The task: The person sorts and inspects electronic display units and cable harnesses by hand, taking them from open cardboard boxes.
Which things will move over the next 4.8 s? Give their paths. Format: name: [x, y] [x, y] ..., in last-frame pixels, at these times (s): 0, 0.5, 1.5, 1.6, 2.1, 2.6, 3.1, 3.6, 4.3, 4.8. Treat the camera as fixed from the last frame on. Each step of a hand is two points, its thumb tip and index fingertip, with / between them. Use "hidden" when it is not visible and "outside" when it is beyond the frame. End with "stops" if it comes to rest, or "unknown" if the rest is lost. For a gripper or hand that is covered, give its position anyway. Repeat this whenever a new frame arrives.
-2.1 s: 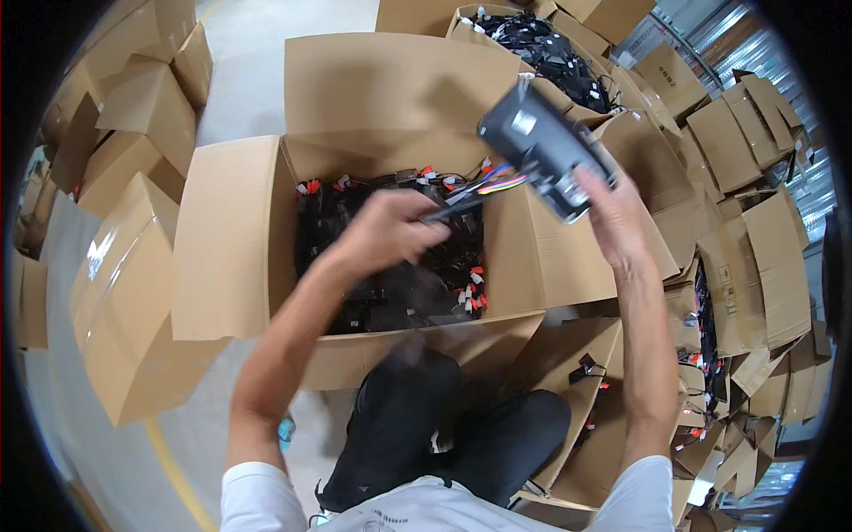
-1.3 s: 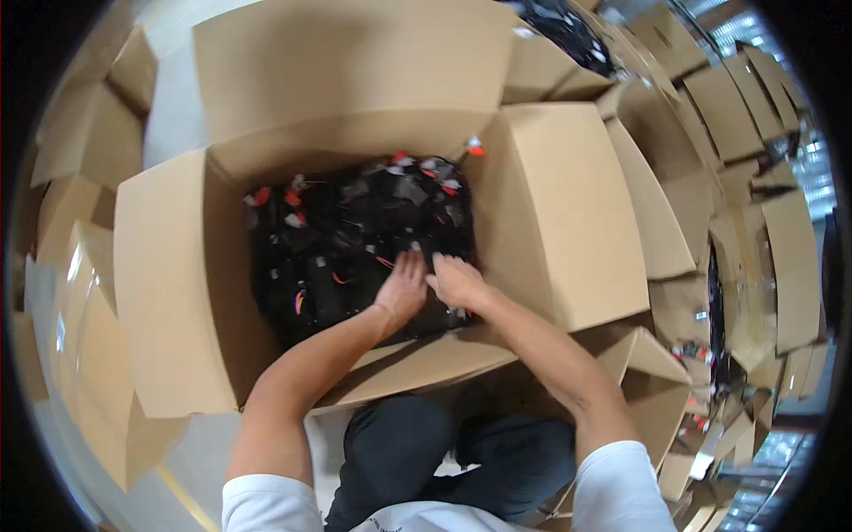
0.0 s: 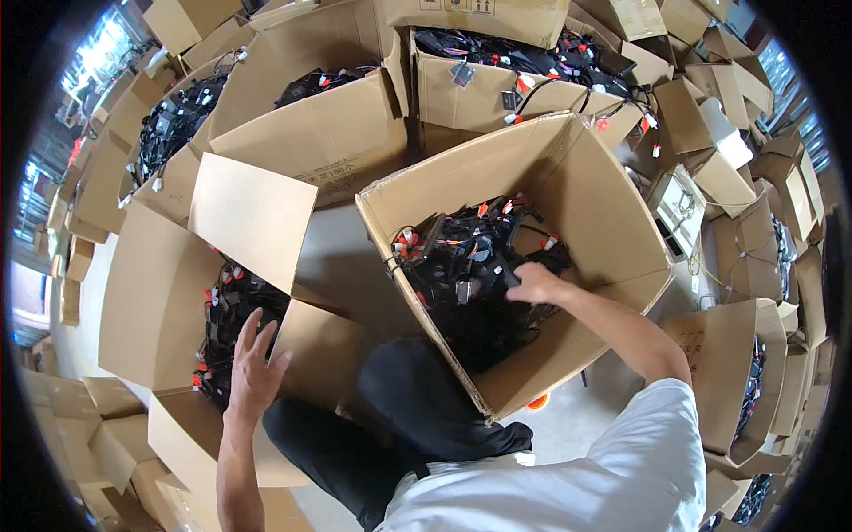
black display unit with film-covered screen: hidden hidden [123, 212] [78, 323] [113, 431] [145, 422] [160, 400] [180, 399] [196, 382] [229, 351]
black display unit with mounting bracket: hidden hidden hidden hidden hidden [431, 276] [523, 194] [493, 212] [549, 46] [225, 380]
left hand: [284, 356]/[271, 325] [335, 381]/[323, 347] [118, 288]/[138, 243] [86, 369]/[93, 332] [120, 462]/[121, 445] [146, 457]/[143, 434] [160, 433]/[156, 413] [173, 432]/[173, 414] [185, 416]/[187, 398] [202, 385]/[221, 344]
right hand: [511, 293]/[520, 286] [471, 244]/[481, 228] [365, 140]/[382, 78] [417, 166]/[425, 158] [421, 276]/[425, 270] [444, 287]/[444, 269] [550, 208]/[570, 192] [508, 221]/[525, 212] [598, 90]/[620, 81] [267, 330]/[260, 274]

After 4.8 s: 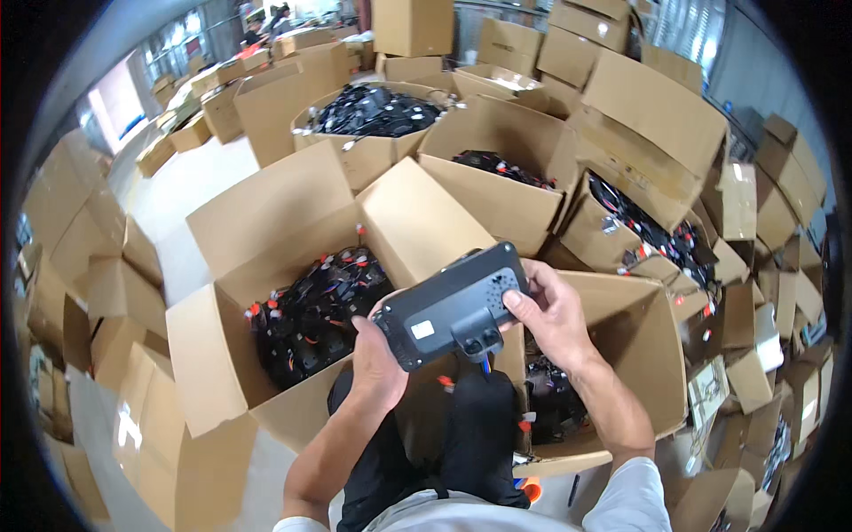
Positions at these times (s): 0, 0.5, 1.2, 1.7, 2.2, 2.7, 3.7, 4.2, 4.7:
black display unit with film-covered screen: [437, 295] [420, 256] [388, 298] hidden hidden hidden hidden hidden hidden
black display unit with mounting bracket: [450, 306] [429, 281] [392, 299] [388, 307] [387, 296] stops
black display unit with film-covered screen: hidden hidden hidden hidden hidden hidden [443, 160] [302, 284] [209, 243]
left hand: [377, 304]/[408, 290] [400, 306]/[404, 266] [341, 317]/[332, 298] [399, 322]/[397, 303] [322, 317]/[318, 301] [345, 329]/[348, 309] [445, 208]/[434, 183] [314, 298]/[312, 290] [215, 269]/[230, 238]
right hand: [507, 295]/[505, 267] [443, 271]/[475, 211] [391, 298]/[402, 292] [383, 306]/[386, 295] [566, 381]/[571, 380] [559, 391]/[557, 388] [589, 279]/[582, 288] [534, 372]/[533, 363] [682, 289]/[688, 275]

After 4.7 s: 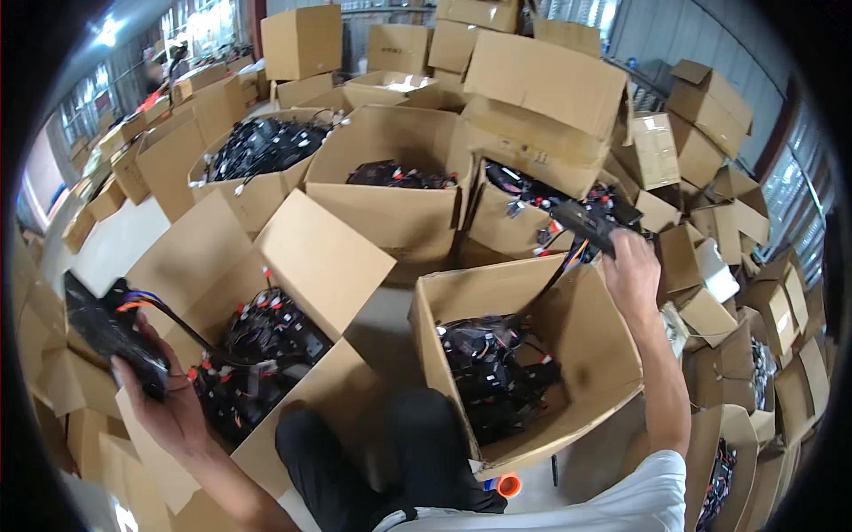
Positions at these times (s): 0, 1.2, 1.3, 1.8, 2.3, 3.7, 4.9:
black display unit with film-covered screen: [117, 335] [352, 374] [351, 380] [275, 374] [231, 343] [196, 339] [205, 392]
black display unit with mounting bracket: [586, 229] [376, 412] [378, 416] [291, 402] [249, 376] [225, 376] [239, 417]
left hand: [127, 360]/[134, 324] [334, 403]/[353, 402] [329, 407]/[350, 413] [299, 436]/[295, 406] [254, 404]/[252, 371] [223, 408]/[223, 376] [236, 437]/[238, 413]
right hand: [607, 262]/[611, 246] [376, 419]/[384, 403] [371, 444]/[385, 434] [384, 424]/[388, 401] [453, 398]/[457, 401] [475, 353]/[474, 347] [450, 380]/[450, 364]

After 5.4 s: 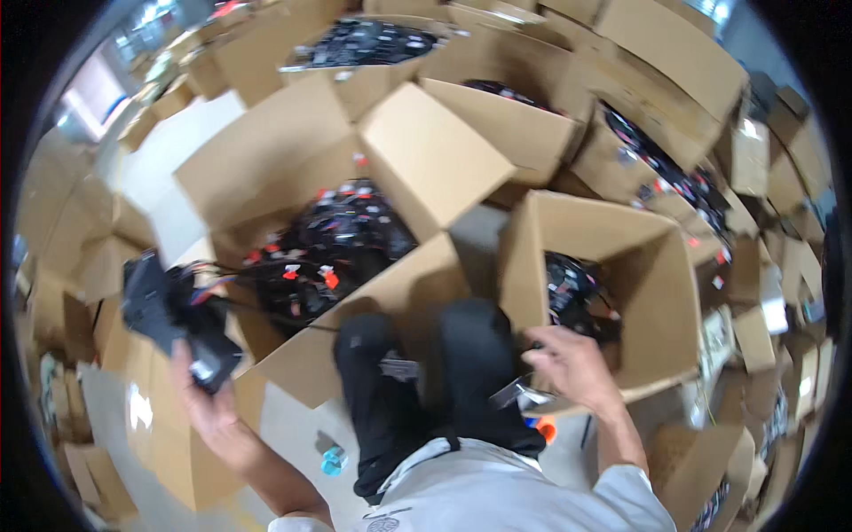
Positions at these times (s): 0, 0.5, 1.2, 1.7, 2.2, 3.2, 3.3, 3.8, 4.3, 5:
black display unit with film-covered screen: [166, 317] [392, 382] [344, 253] [350, 175] [358, 115] [325, 326] hidden hidden hidden hidden
black display unit with mounting bracket: [184, 326] [409, 412] [326, 273] [319, 198] [318, 141] [330, 333] stops
left hand: [190, 340]/[196, 318] [410, 427]/[404, 381] [321, 285]/[317, 258] [248, 194]/[230, 169] [270, 300]/[254, 282] [252, 297]/[238, 293] [248, 301]/[236, 297] [242, 295]/[242, 290] [374, 286]/[381, 271] [596, 314]/[618, 280]
right hand: [532, 359]/[534, 339] [406, 386]/[402, 350] [339, 258]/[403, 180] unknown

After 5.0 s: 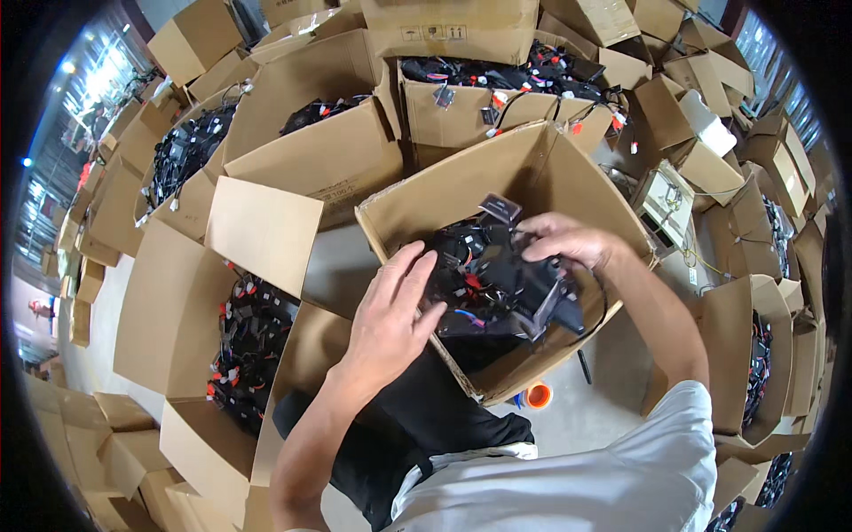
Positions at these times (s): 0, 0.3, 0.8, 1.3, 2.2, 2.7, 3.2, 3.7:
black display unit with film-covered screen: [513, 295] [478, 329] [322, 289] [300, 322] [151, 328] [122, 356] [98, 325] [278, 368]
black display unit with mounting bracket: hidden hidden [458, 329] [436, 305] hidden hidden [98, 390] [243, 397]
left hand: [442, 312]/[439, 266] [437, 324]/[460, 305] [298, 291]/[286, 271] [269, 332]/[259, 298] [126, 350]/[138, 332] [120, 396]/[120, 369] [170, 429]/[168, 423] [241, 443]/[233, 442]
right hand: [527, 255]/[520, 250] [466, 296]/[458, 288] [513, 260]/[517, 263] [443, 272]/[431, 260] [246, 385]/[168, 351] [119, 335]/[127, 276] [109, 340]/[91, 292] [278, 364]/[286, 347]

